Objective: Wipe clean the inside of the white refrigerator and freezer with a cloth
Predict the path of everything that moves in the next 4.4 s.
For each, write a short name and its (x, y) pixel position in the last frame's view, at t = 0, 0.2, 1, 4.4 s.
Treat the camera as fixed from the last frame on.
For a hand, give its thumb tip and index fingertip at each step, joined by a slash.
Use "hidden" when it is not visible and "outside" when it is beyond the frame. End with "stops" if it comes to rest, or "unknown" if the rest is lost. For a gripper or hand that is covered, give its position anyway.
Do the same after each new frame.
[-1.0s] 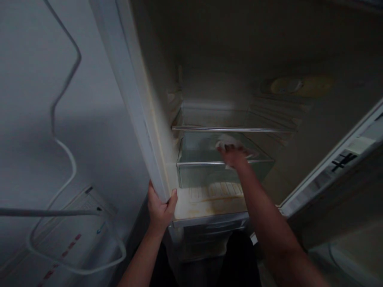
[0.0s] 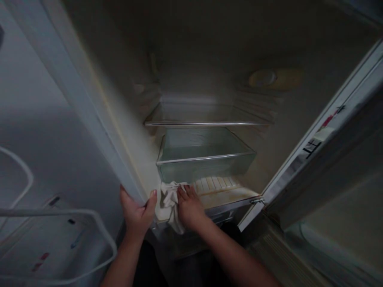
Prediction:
white cleaning cloth: (172, 203) (209, 192) (263, 174) (204, 183)
left hand: (158, 189)/(132, 177) (158, 189)/(132, 176) (158, 190)/(130, 177) (193, 234)/(199, 216)
right hand: (179, 203)/(176, 191) (213, 192)/(210, 182) (270, 171)/(261, 164) (198, 206)/(196, 192)

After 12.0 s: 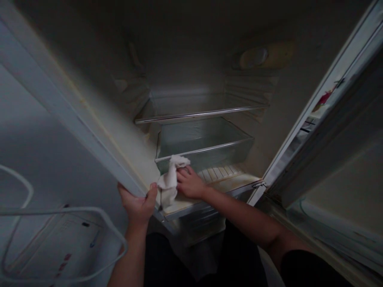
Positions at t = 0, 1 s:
white cleaning cloth: (171, 178) (228, 153)
right hand: (175, 187)/(171, 180) (214, 164)/(223, 156)

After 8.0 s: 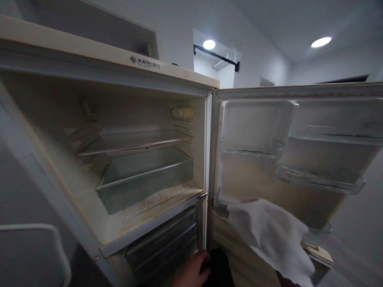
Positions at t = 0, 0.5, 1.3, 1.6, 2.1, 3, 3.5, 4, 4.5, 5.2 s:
white cleaning cloth: hidden (254, 130) (239, 157) (225, 148) (240, 155) (226, 133) (228, 123) (242, 134) (253, 149) (221, 160)
left hand: (209, 271)/(213, 259) (247, 204)/(239, 196) (249, 213)/(234, 207) (249, 213)/(234, 207) (249, 214)/(235, 207) (250, 212)/(235, 207) (249, 212)/(233, 207) (250, 211)/(235, 206) (250, 211)/(235, 206) (244, 209)/(236, 206)

